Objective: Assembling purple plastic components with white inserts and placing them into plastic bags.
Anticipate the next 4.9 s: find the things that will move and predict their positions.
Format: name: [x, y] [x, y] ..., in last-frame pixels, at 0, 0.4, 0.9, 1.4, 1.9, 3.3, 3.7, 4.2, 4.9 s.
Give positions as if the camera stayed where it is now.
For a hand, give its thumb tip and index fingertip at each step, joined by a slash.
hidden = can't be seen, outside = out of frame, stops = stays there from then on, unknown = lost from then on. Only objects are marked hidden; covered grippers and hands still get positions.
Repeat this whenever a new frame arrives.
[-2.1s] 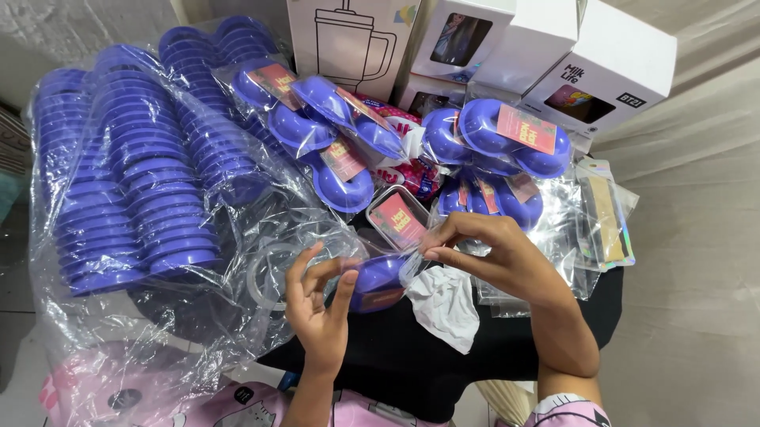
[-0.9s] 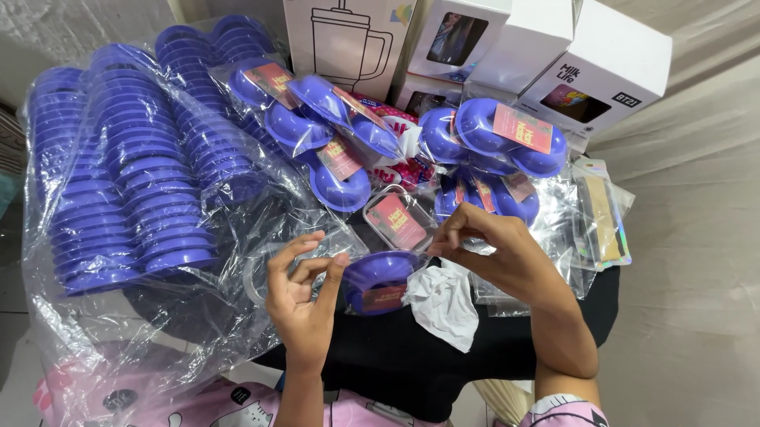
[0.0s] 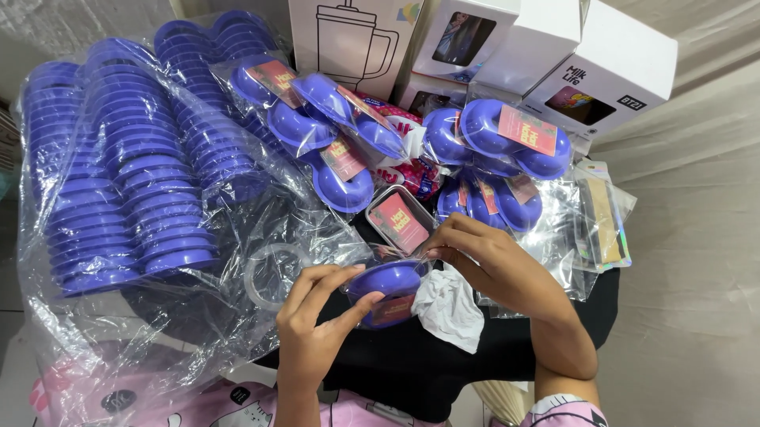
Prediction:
purple double mold in clear bag with red card: [386, 292] [388, 292] [397, 302] [404, 319] [402, 318] [386, 292] [401, 313] [439, 286] [456, 283]
left hand: [376, 294]/[358, 268] [373, 299]/[356, 279] [380, 316]/[354, 304] [353, 311]/[352, 298] [348, 304]/[348, 293] [380, 323]/[340, 276] [388, 335]/[351, 276] [380, 327]/[372, 321] [395, 316]/[381, 287]
right hand: [438, 253]/[426, 252] [428, 258]/[409, 250] [437, 262]/[417, 259] [448, 235]/[443, 248] [450, 237]/[444, 247] [424, 280]/[410, 236] [430, 295]/[414, 256] [500, 247]/[485, 216] [518, 274]/[507, 242]

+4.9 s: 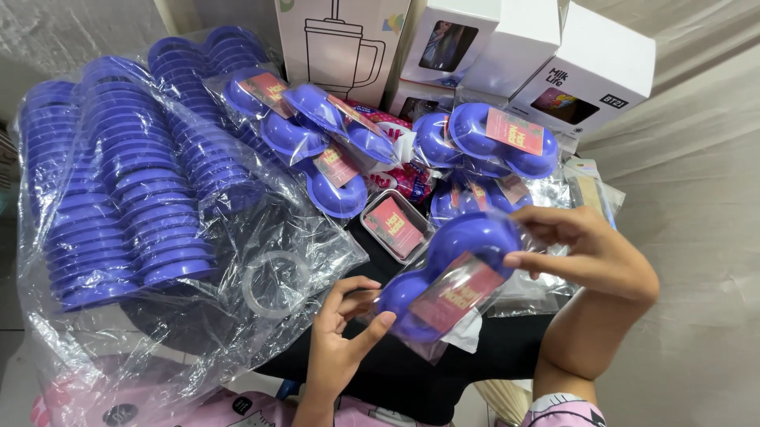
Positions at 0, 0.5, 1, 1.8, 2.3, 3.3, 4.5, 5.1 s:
purple double mold in clear bag with red card: [449, 280] [505, 131] [490, 126] stops
purple double-cavity mold: hidden hidden hidden hidden hidden [339, 314] [374, 312] [382, 313]
crumpled white wipe: [467, 332] [467, 332] [467, 332] [467, 332] [467, 332] [467, 332] [406, 317] [377, 296]
large clear plastic bag of stacked purple molds: [161, 211] [161, 211] [161, 211] [151, 223] [143, 229] [158, 211] [169, 213] [169, 213]
left hand: [392, 316]/[377, 288] [387, 302]/[390, 286] [392, 306]/[394, 287] [260, 318]/[256, 296] [241, 322]/[246, 324] [266, 339]/[234, 350] [369, 362]/[354, 300] [377, 360]/[358, 285]
right hand: [508, 269]/[497, 238] [587, 131]/[607, 86] [531, 161]/[543, 124] [384, 398]/[362, 357] [219, 284]/[200, 269] [385, 309]/[382, 294] [393, 302]/[399, 297] [368, 315]/[368, 305]

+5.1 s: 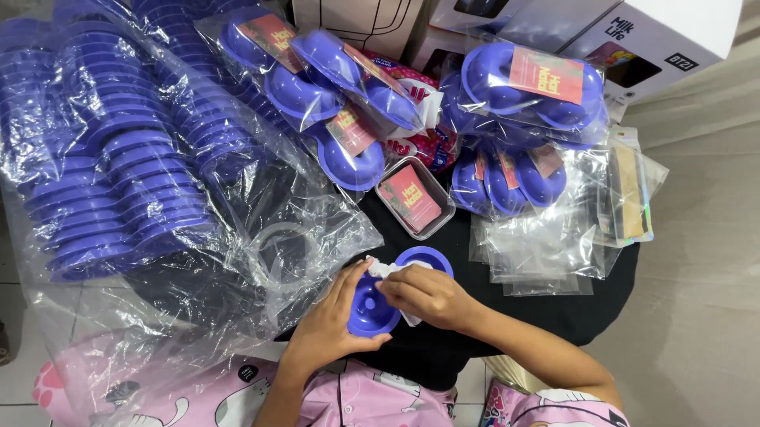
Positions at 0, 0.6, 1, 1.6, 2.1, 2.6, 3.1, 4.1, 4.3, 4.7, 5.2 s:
purple double-cavity mold: [395, 292] [385, 297] [383, 299] [393, 292] [395, 295] [393, 285] [393, 281] [385, 281] [389, 280] stops
crumpled white wipe: [398, 285] [410, 295] [412, 288] [409, 308] [438, 283] [438, 284] [445, 284] [421, 283] [414, 285] [447, 246] [420, 263]
right hand: [382, 296]/[383, 286] [400, 280]/[394, 271] [405, 270]/[403, 262] [392, 287]/[395, 283] [437, 259]/[452, 267] [441, 267]/[450, 252] [447, 268]/[441, 259] [407, 258]/[402, 249] [398, 269]/[399, 265] [411, 288]/[410, 285] [426, 281]/[422, 275]

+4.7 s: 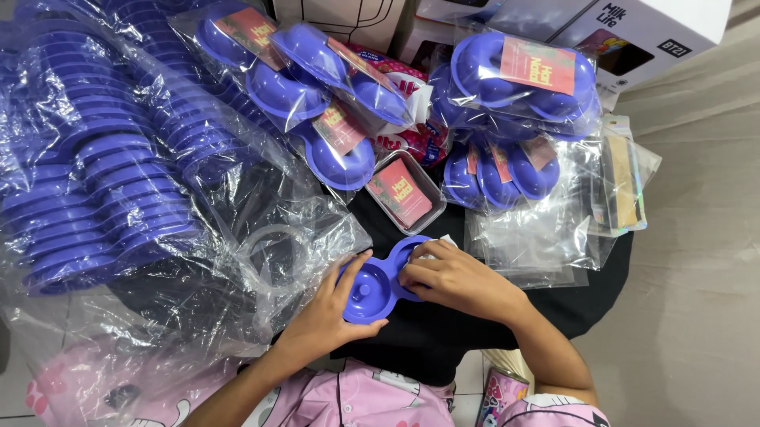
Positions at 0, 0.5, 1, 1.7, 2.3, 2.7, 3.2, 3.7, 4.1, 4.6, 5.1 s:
crumpled white wipe: [444, 246] [417, 262] [424, 261] [429, 272] [420, 271] [420, 258] [442, 294] [403, 264] [394, 266] [434, 293] [379, 293]
right hand: [408, 287]/[407, 284] [423, 279]/[419, 273] [420, 260]/[415, 250] [417, 276]/[413, 268] [416, 276]/[413, 264] [423, 253]/[428, 253] [424, 279]/[428, 276] [400, 262]/[391, 252] [395, 293]/[384, 277] [441, 290]/[438, 274] [385, 280]/[380, 267]

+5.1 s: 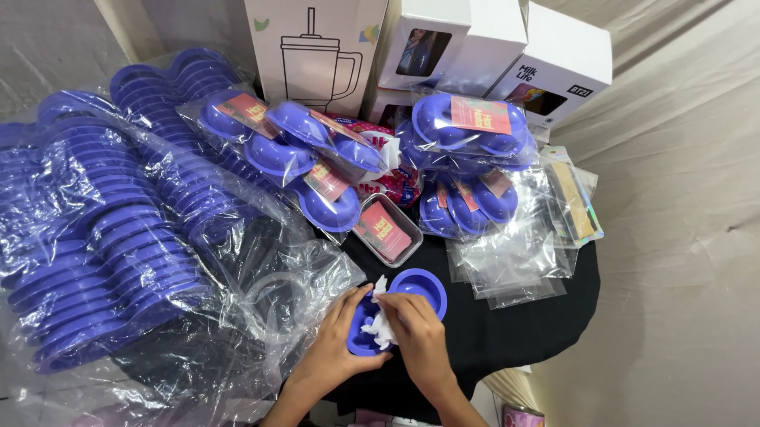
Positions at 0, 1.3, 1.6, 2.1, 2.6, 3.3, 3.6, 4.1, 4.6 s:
crumpled white wipe: [381, 321] [409, 285] [440, 295] [416, 328] [413, 324] [415, 310] [413, 313] stops
right hand: [385, 308]/[379, 297] [414, 288]/[407, 278] [446, 287]/[440, 275] [407, 318]/[405, 306] [410, 302]/[408, 289] [417, 300]/[412, 285] [411, 307]/[408, 301] [414, 298]/[410, 292] [414, 297]/[411, 294]

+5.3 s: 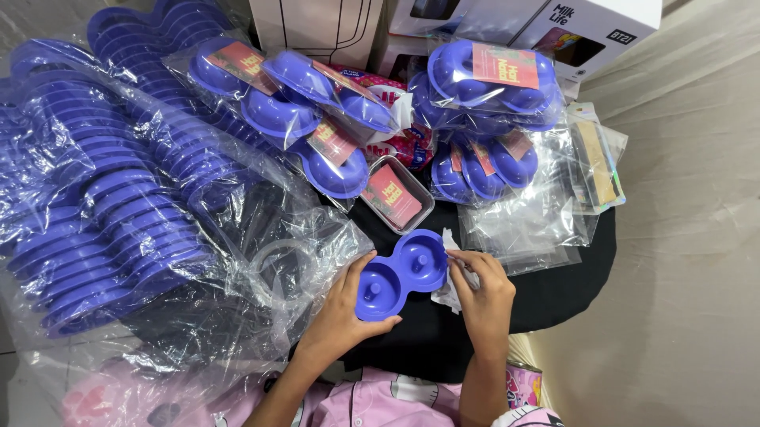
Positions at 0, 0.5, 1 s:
crumpled white wipe: [450, 282] [441, 311] [421, 317]
right hand: [449, 263]/[448, 253] [443, 285]/[442, 277] [409, 300]/[406, 291]

